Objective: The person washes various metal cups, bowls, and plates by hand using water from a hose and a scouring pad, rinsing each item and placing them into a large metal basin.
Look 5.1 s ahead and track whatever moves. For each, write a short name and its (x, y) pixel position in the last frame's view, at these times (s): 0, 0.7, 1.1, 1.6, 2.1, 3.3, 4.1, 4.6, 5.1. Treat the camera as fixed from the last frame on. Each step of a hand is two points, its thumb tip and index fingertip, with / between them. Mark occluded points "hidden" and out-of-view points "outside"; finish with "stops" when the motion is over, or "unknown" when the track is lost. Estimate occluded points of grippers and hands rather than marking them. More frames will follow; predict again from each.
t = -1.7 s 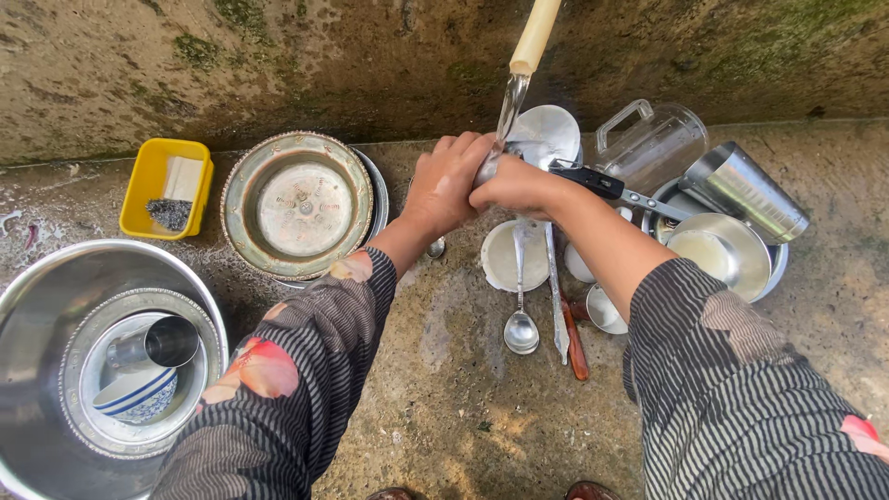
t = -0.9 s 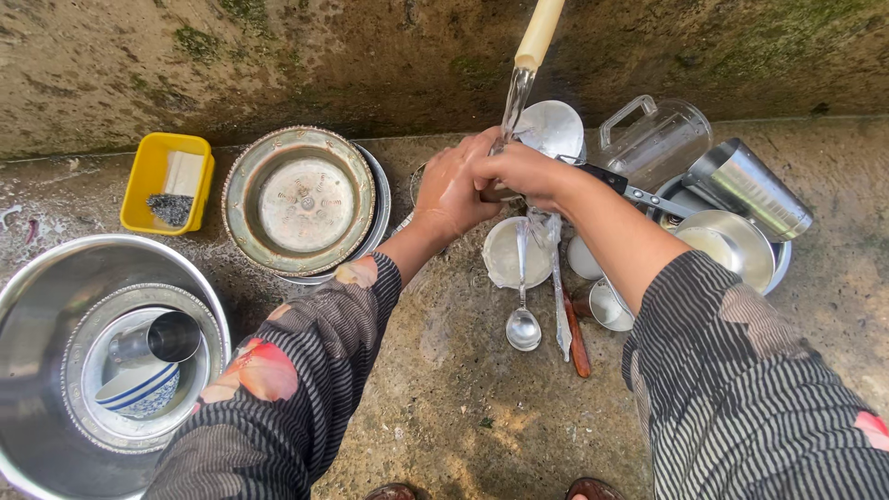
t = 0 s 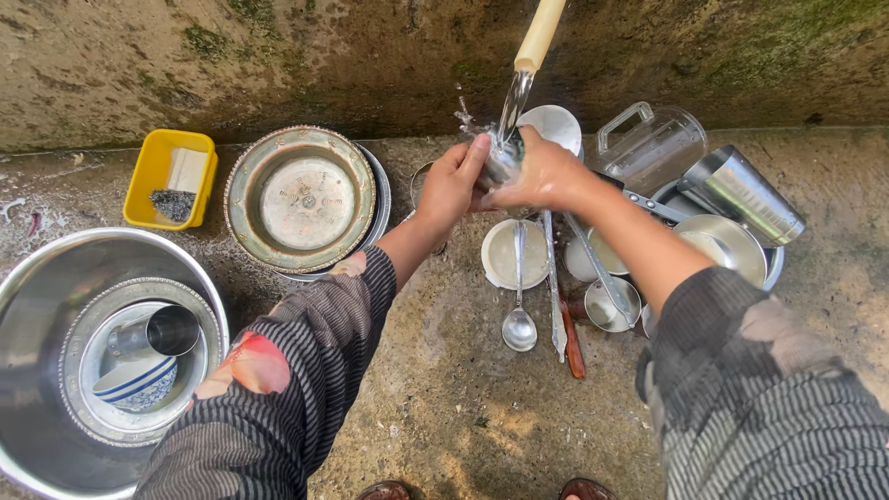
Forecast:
steel tumbler: (496, 162) (493, 165) (485, 163) (489, 135) (503, 154) (488, 190) (493, 177) (481, 172) (472, 186)
dark green scouring pad: (511, 143) (520, 149) (490, 160) (522, 133) (563, 98) (538, 152) (541, 131) (506, 163) (524, 154)
left hand: (483, 140)/(493, 166) (454, 136)/(474, 151) (470, 129)/(479, 160) (522, 142)/(458, 103) (514, 188)/(493, 122) (510, 166)/(474, 149) (496, 133)/(471, 161) (490, 136)/(457, 157) (496, 170)/(465, 166)
right hand: (490, 208)/(522, 148) (482, 188)/(489, 184) (492, 207)/(515, 118) (535, 155)/(504, 160) (513, 125)/(528, 106) (526, 115)/(519, 127) (573, 87)/(554, 103) (487, 183)/(507, 137) (510, 154)/(500, 139)

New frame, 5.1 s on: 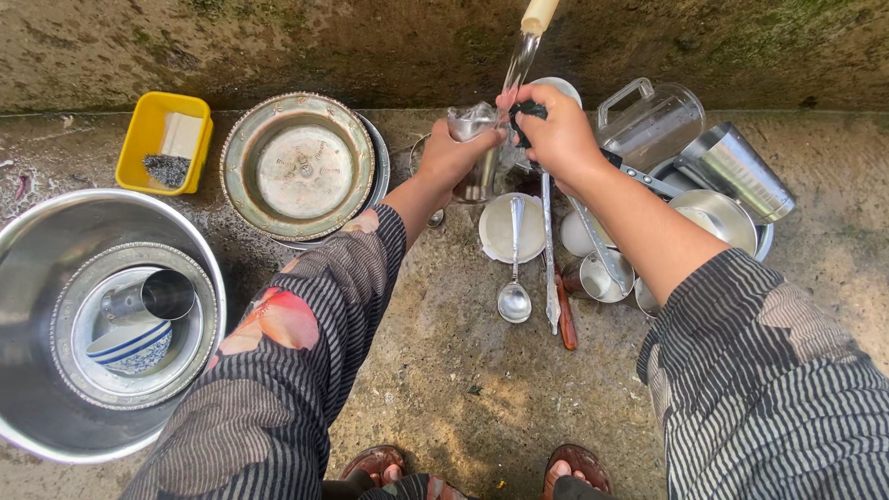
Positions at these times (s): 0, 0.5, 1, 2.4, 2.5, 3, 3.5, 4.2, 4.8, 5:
steel tumbler: (474, 153) (492, 137) (489, 126) (504, 127) (512, 125) (510, 123) (483, 145) (104, 298) (160, 360) (137, 377)
dark green scouring pad: (528, 119) (520, 110) (531, 145) (525, 175) (527, 176) (541, 140) (525, 172) (188, 320) (310, 298) (446, 212)
left hand: (499, 136)/(467, 133) (514, 165)/(485, 111) (511, 153)/(480, 94) (505, 99)/(508, 93) (519, 104)/(517, 83) (440, 140)/(442, 137) (443, 116)/(440, 116) (100, 348)/(43, 305) (144, 391)/(121, 334) (178, 341)/(164, 298)
right hand: (515, 119)/(505, 103) (503, 100)/(508, 121) (518, 148)/(516, 119) (547, 130)/(523, 155) (547, 127)/(520, 155) (516, 146)/(527, 135) (519, 131)/(514, 145) (148, 292)/(161, 299) (279, 299)/(296, 291) (419, 208)/(433, 203)

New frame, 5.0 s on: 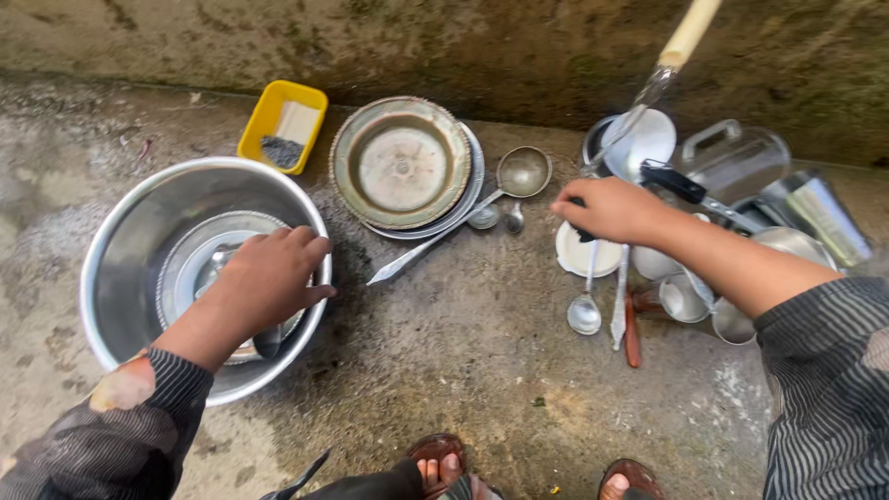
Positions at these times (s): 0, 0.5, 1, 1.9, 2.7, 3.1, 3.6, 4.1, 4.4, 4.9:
steel tumbler: (676, 297) (676, 297) (676, 297) (611, 196) (643, 149) (647, 138) (635, 145) (612, 147) (634, 145) (625, 163)
dark green scouring pad: (579, 219) (655, 236) (657, 221) (661, 193) hidden hidden hidden (641, 144) (668, 127) (640, 127)
left hand: (326, 296)/(320, 255) (541, 259)/(546, 229) (607, 270)/(602, 242) (616, 147)/(615, 167) (630, 173)/(675, 103) (641, 164)/(679, 106) (627, 164)/(661, 111) (628, 122)/(614, 148) (616, 127)/(619, 146) (604, 131)/(607, 148)
right hand: (557, 211)/(564, 209) (648, 246)/(652, 241) (697, 327)/(696, 323) (660, 159)/(648, 174) (646, 187)/(630, 178) (621, 162)/(614, 146) (611, 170)/(598, 155) (642, 171)/(657, 125) (639, 186)/(655, 123) (612, 194)/(650, 109)

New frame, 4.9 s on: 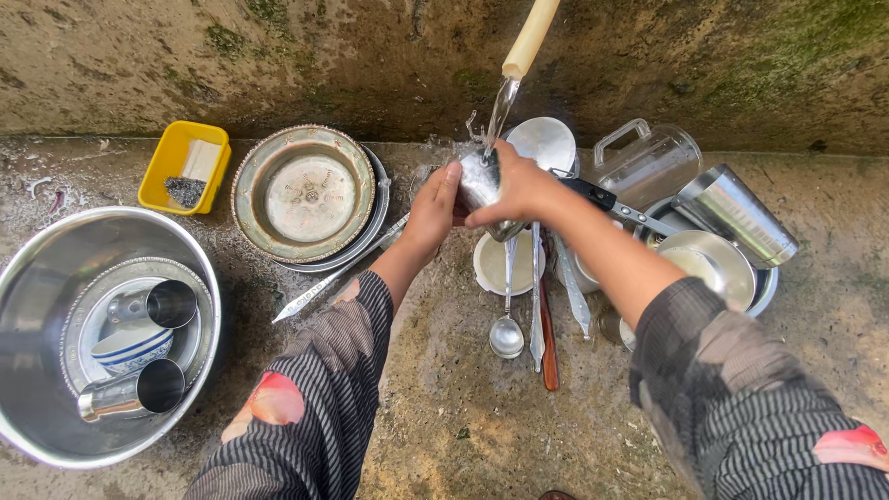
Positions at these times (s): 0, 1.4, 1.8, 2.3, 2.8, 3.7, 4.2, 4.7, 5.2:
steel tumbler: (489, 192) (496, 187) (470, 178) (488, 153) (509, 149) (494, 147) (493, 134) (487, 155) (512, 157)
dark green scouring pad: (490, 157) (514, 166) (472, 164) (521, 156) (568, 148) hidden hidden (502, 129) hidden
left hand: (454, 165)/(468, 179) (447, 161)/(469, 172) (442, 157)/(461, 176) (522, 161)/(466, 121) (510, 197)/(492, 119) (483, 179)/(498, 105) (495, 180)/(499, 109) (484, 190)/(489, 122) (490, 116)/(486, 104)
right hand: (474, 226)/(500, 137) (474, 211)/(489, 166) (481, 220)/(465, 133) (521, 163)/(496, 170) (561, 135)/(566, 131) (502, 185)/(500, 176) (465, 153)/(483, 142) (473, 150)/(492, 136) (567, 148)/(547, 156)

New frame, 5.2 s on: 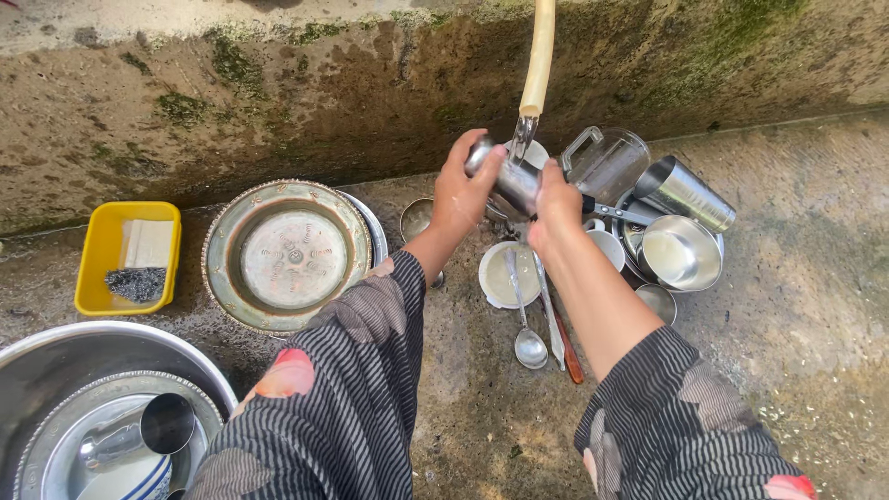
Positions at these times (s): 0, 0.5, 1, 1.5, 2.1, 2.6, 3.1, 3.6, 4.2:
steel tumbler: (506, 176) (489, 164) (479, 185) (477, 184) (484, 187) (483, 186) (486, 198) (503, 221) (493, 195)
left hand: (495, 144)/(479, 132) (457, 134)/(465, 158) (450, 144)/(461, 180) (449, 150)/(464, 179) (458, 157)/(471, 189) (455, 156)/(464, 175) (458, 162)/(480, 180) (512, 185)/(520, 176) (497, 221)/(505, 166)
right hand: (551, 160)/(532, 169) (482, 194)/(473, 182) (472, 219)/(482, 200) (460, 217)/(478, 200) (477, 229)/(487, 217) (502, 156)/(503, 164) (527, 162)/(512, 187) (510, 163)/(515, 170) (514, 223)/(508, 219)

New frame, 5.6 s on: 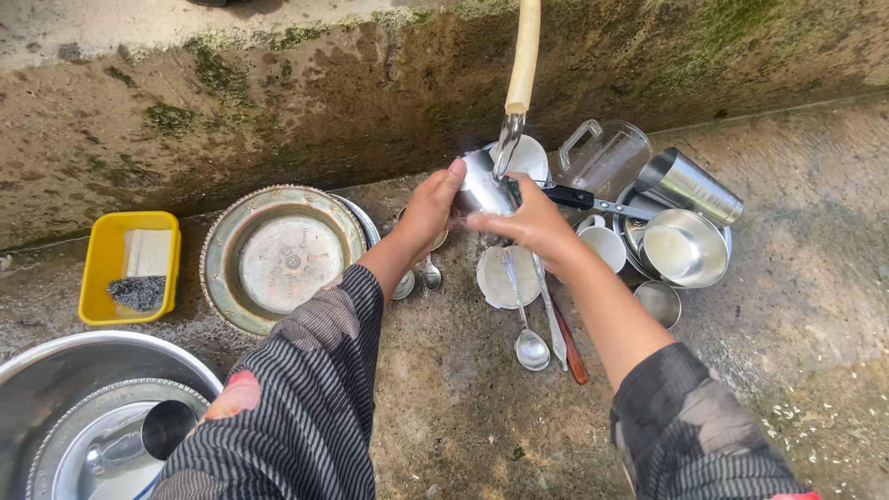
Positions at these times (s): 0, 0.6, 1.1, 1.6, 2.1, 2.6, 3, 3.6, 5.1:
steel tumbler: (486, 186) (499, 193) (492, 193) (473, 183) (484, 212) (482, 202) (290, 284) outside (206, 444)
dark green scouring pad: hidden (554, 164) (522, 179) (494, 191) (542, 214) (530, 239) (386, 318) outside (664, 328)
steel tumbler: (656, 304) (656, 304) (656, 304) (656, 304) (656, 304) (656, 304) (656, 304) hidden (653, 329)
left hand: (456, 165)/(470, 187) (497, 223)/(488, 154) (486, 228)/(502, 161) (479, 217)/(475, 153) (497, 188)/(474, 184) (499, 194)/(465, 176) (311, 274)/(289, 250) outside (558, 275)/(552, 256)
right hand: (471, 221)/(498, 174) (551, 174)/(562, 147) (495, 224)/(488, 204) (470, 205)/(488, 201) (541, 175)/(544, 156) (539, 158)/(536, 195) (335, 266)/(341, 281) outside/(100, 486) (675, 340)/(660, 322)

